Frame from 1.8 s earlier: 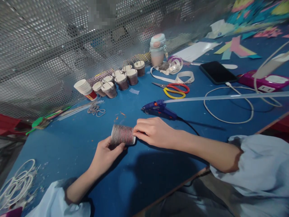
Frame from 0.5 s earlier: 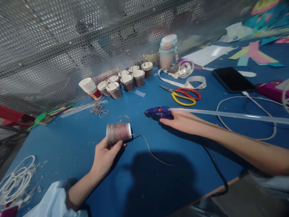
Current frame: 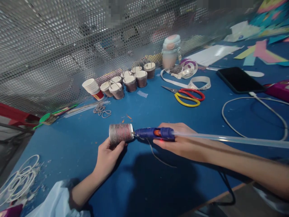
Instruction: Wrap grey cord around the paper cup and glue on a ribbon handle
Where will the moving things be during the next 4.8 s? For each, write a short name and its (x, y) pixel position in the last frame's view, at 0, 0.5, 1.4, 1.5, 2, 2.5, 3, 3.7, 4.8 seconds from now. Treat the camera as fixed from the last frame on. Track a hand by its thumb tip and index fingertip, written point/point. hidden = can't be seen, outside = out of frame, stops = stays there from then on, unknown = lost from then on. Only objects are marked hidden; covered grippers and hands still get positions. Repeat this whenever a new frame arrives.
blue hot glue gun: (155, 134) (155, 137) (155, 144) (155, 139) (157, 136) (160, 132) (162, 130) (163, 132) (166, 112)
right hand: (156, 139)/(161, 141) (158, 143)/(159, 143) (162, 146)/(162, 146) (160, 144)/(161, 143) (159, 141)/(164, 143) (160, 138)/(162, 144) (161, 138)/(164, 143) (162, 140)/(165, 145) (168, 120)/(175, 123)

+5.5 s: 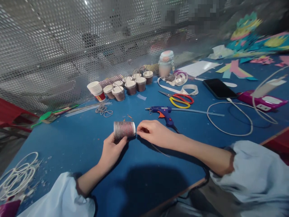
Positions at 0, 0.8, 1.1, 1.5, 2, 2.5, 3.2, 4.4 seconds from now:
paper cup wrapped in grey cord: (124, 130) (129, 133) (129, 134) (130, 136) (131, 138) (132, 140) (128, 137) (120, 124)
left hand: (127, 136)/(127, 134) (129, 140)/(130, 140) (129, 142)/(130, 142) (129, 144)/(130, 144) (128, 146)/(132, 147) (130, 149)/(131, 151) (127, 141)/(129, 144) (121, 130)/(120, 127)
right hand: (139, 132)/(139, 135) (140, 129)/(139, 132) (141, 128)/(140, 132) (143, 129)/(142, 132) (146, 132)/(145, 137) (145, 134)/(145, 138) (140, 134)/(142, 134) (196, 179)/(183, 172)

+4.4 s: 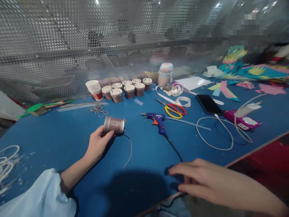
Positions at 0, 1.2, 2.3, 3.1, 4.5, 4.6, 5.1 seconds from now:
blue hot glue gun: (157, 119) (152, 114) (150, 133) (153, 132) (151, 138) (151, 139) (153, 133)
left hand: (114, 131)/(114, 128) (117, 132)/(120, 129) (117, 133)/(121, 130) (116, 134)/(121, 130) (116, 137)/(120, 132) stops
right hand: (180, 186)/(169, 179) (152, 114)/(150, 112) (146, 138)/(150, 139) (148, 137)/(151, 138) (149, 143)/(149, 143) (149, 143)/(149, 144) (148, 136)/(153, 140)

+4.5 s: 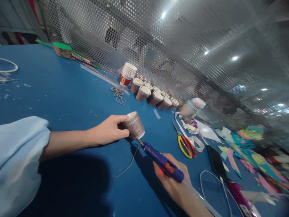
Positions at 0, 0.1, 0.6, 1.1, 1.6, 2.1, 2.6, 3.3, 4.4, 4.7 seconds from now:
blue hot glue gun: (163, 162) (161, 162) (170, 158) (173, 149) (174, 150) (169, 156) (184, 148) (172, 152) (171, 152) (171, 150)
left hand: (128, 133)/(133, 131) (128, 133)/(134, 131) (127, 133)/(133, 132) (126, 134)/(132, 133) (127, 134)/(132, 133) (128, 134)/(133, 132) (135, 129)/(135, 127) (134, 132)/(135, 126) (129, 133)/(131, 130) (128, 135)/(132, 134)
right hand: (156, 164)/(155, 164) (155, 164)/(155, 165) (160, 157)/(163, 164) (163, 151)/(171, 170) (164, 152)/(171, 171) (159, 157)/(163, 168) (170, 148)/(176, 167) (164, 154)/(167, 158) stops

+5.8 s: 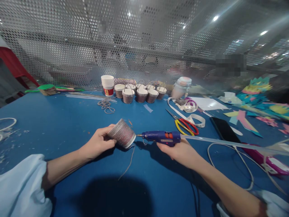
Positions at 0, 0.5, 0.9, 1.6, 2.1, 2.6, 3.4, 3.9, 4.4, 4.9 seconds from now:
paper cup wrapped in grey cord: (123, 134) (123, 132) (123, 131) (121, 128) (121, 126) (121, 131) (122, 134) (124, 136) (124, 138) (124, 139)
blue hot glue gun: (162, 137) (160, 143) (157, 147) (161, 139) (161, 122) stops
left hand: (117, 141)/(122, 138) (119, 139)/(121, 135) (121, 137)/(123, 133) (120, 128)/(123, 125) (121, 131)/(123, 126) (122, 134)/(123, 129) (123, 138)/(123, 135) (123, 142)/(123, 140) (122, 144)/(123, 142) (120, 146)/(123, 142)
right hand: (159, 144)/(165, 152) (156, 148)/(163, 153) (155, 152)/(162, 156) (155, 144)/(161, 152) (158, 124)/(158, 126) (157, 145)/(157, 143) (135, 137)/(136, 140) (137, 137)/(138, 140) stops

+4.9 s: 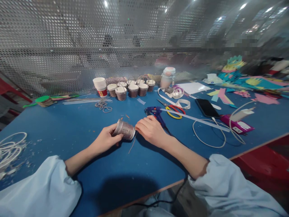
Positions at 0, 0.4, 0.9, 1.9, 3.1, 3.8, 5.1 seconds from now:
paper cup wrapped in grey cord: (125, 130) (124, 131) (124, 133) (127, 130) (126, 128) (125, 128) (121, 122)
left hand: (123, 136)/(125, 133) (122, 137)/(125, 132) (117, 138)/(122, 136) (125, 131)/(126, 129) (124, 135)/(123, 135) (123, 138)/(125, 139) (122, 125)/(120, 124)
right hand: (136, 127)/(137, 129) (136, 129)/(137, 131) (136, 130)/(137, 132) (137, 132)/(135, 129) (138, 130)/(139, 133) (137, 132)/(138, 134) (160, 125)/(168, 134)

